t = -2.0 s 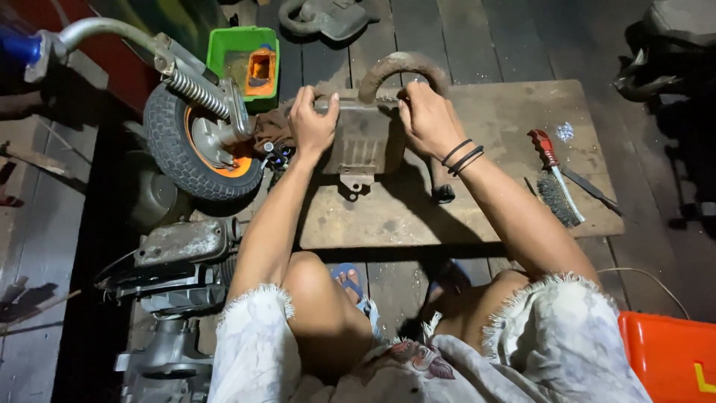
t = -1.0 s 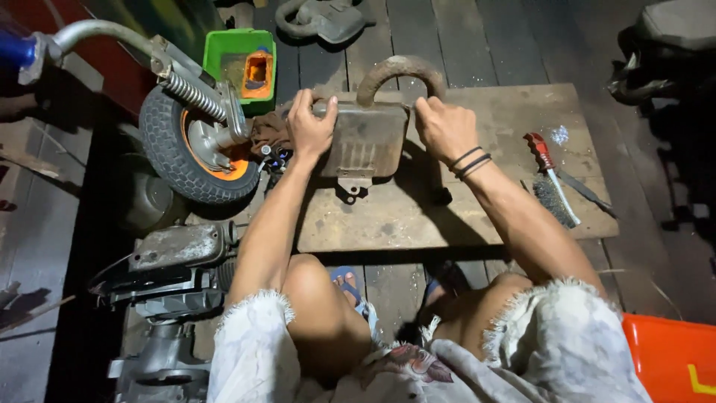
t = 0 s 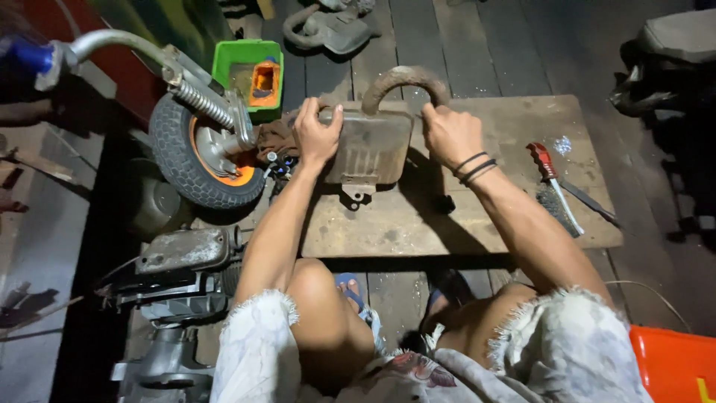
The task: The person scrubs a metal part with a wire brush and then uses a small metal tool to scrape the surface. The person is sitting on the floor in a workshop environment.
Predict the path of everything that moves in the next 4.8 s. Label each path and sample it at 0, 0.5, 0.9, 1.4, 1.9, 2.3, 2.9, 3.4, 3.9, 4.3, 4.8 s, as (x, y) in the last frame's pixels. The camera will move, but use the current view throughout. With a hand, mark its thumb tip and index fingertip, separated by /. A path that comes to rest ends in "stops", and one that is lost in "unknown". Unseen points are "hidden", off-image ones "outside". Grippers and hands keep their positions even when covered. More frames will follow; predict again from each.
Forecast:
small metal scraping tool: (420, 115) (390, 115) (391, 115) (395, 114) (378, 119) (385, 118) (385, 115) (399, 116) (398, 114) (411, 118) (414, 131)
right hand: (433, 124)/(430, 117) (403, 121)/(408, 120) (406, 121)/(410, 119) (403, 120)/(413, 119) (396, 124)/(394, 122) (395, 121)/(400, 119) (396, 119)/(402, 117) (418, 125)/(413, 118) (419, 122)/(410, 116) (415, 126)/(423, 127) (421, 136)/(428, 139)

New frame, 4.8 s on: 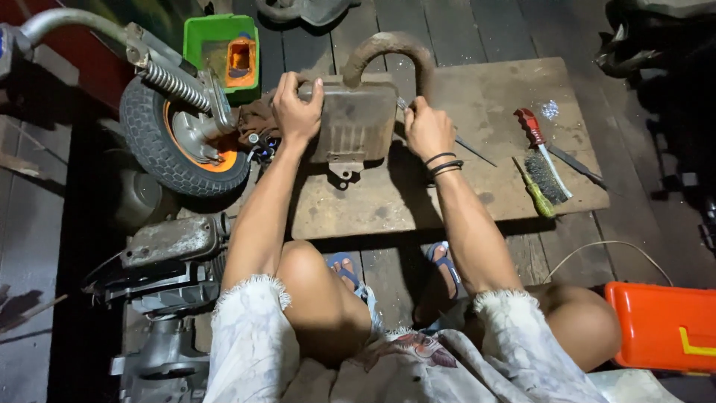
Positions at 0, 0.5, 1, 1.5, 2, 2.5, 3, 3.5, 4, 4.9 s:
small metal scraping tool: (403, 105) (414, 97) (401, 86) (408, 105) (414, 91) (404, 104) (406, 100) (401, 88) (404, 92) (390, 95)
right hand: (410, 109)/(417, 112) (412, 97)/(422, 98) (404, 86)/(411, 86) (408, 112)/(414, 107) (410, 97)/(418, 96) (406, 113)/(414, 111) (408, 104)/(416, 105) (401, 95)/(411, 98) (409, 97)/(415, 96) (397, 101)/(399, 96)

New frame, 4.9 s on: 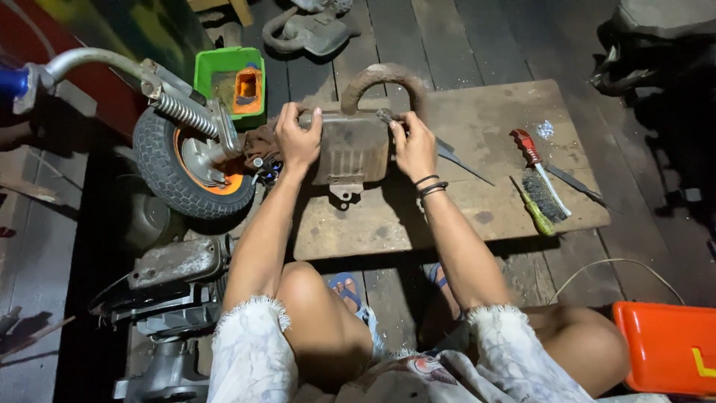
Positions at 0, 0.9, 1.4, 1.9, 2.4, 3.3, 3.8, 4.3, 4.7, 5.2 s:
small metal scraping tool: (387, 118) (402, 123) (367, 113) (389, 112) (374, 113) (367, 113) stops
right hand: (393, 123)/(396, 118) (407, 131)/(411, 128) (375, 114)/(382, 110) (398, 113)/(400, 114) (383, 115)/(387, 113) (377, 117)/(385, 113) (376, 119)/(381, 116) (379, 120)/(384, 116) (374, 114)/(382, 111) (372, 110)/(385, 109)

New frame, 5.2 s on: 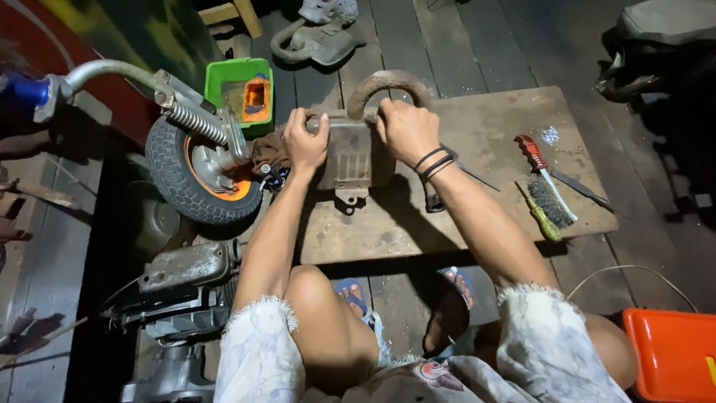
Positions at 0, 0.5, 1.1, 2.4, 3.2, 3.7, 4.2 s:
small metal scraping tool: (373, 118) (380, 117) (373, 118) (387, 117) (406, 115) (379, 116) (400, 120)
right hand: (377, 117)/(390, 115) (386, 115)/(394, 114) (380, 122)/(385, 118) (394, 115)/(399, 115) (416, 121)/(417, 118) (388, 118)/(392, 113) (403, 126)/(412, 122)

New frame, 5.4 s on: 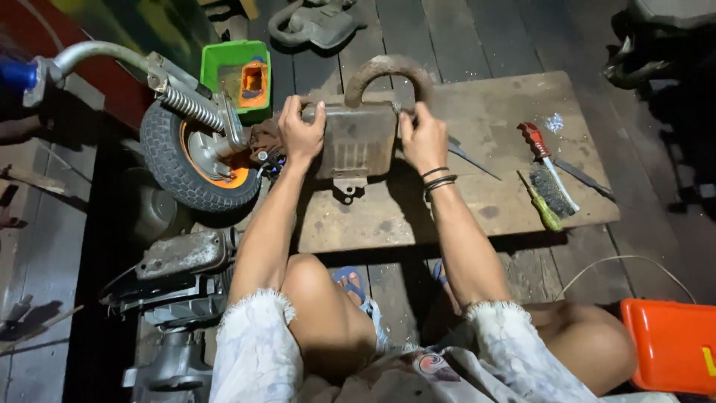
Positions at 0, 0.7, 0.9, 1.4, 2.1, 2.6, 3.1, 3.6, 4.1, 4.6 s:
small metal scraping tool: (398, 110) (396, 103) (411, 121) (392, 107) (386, 106) (400, 110) (399, 108) (390, 103) (392, 108) (405, 120)

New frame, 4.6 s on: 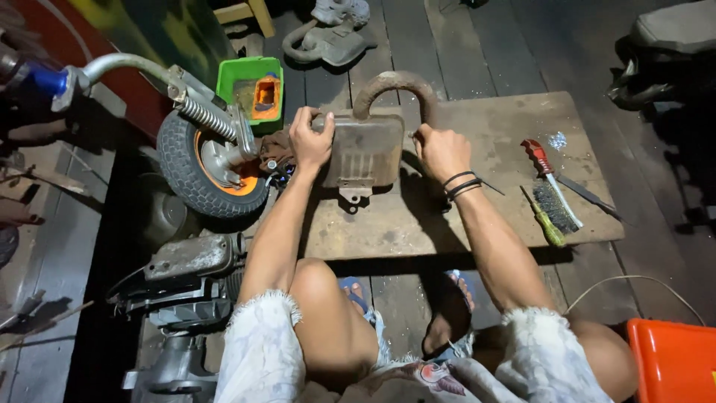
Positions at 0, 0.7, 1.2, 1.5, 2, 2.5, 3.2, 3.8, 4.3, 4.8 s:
small metal scraping tool: (413, 134) (417, 130) (414, 127) (423, 121) (413, 117) (412, 120) (409, 122) (411, 121) stops
right hand: (419, 141)/(424, 139) (424, 135)/(421, 127) (422, 132)/(432, 124) (426, 128)/(431, 122) (425, 126)/(427, 118) (423, 129)/(424, 119) (420, 131)/(423, 122) (424, 130)/(426, 121) stops

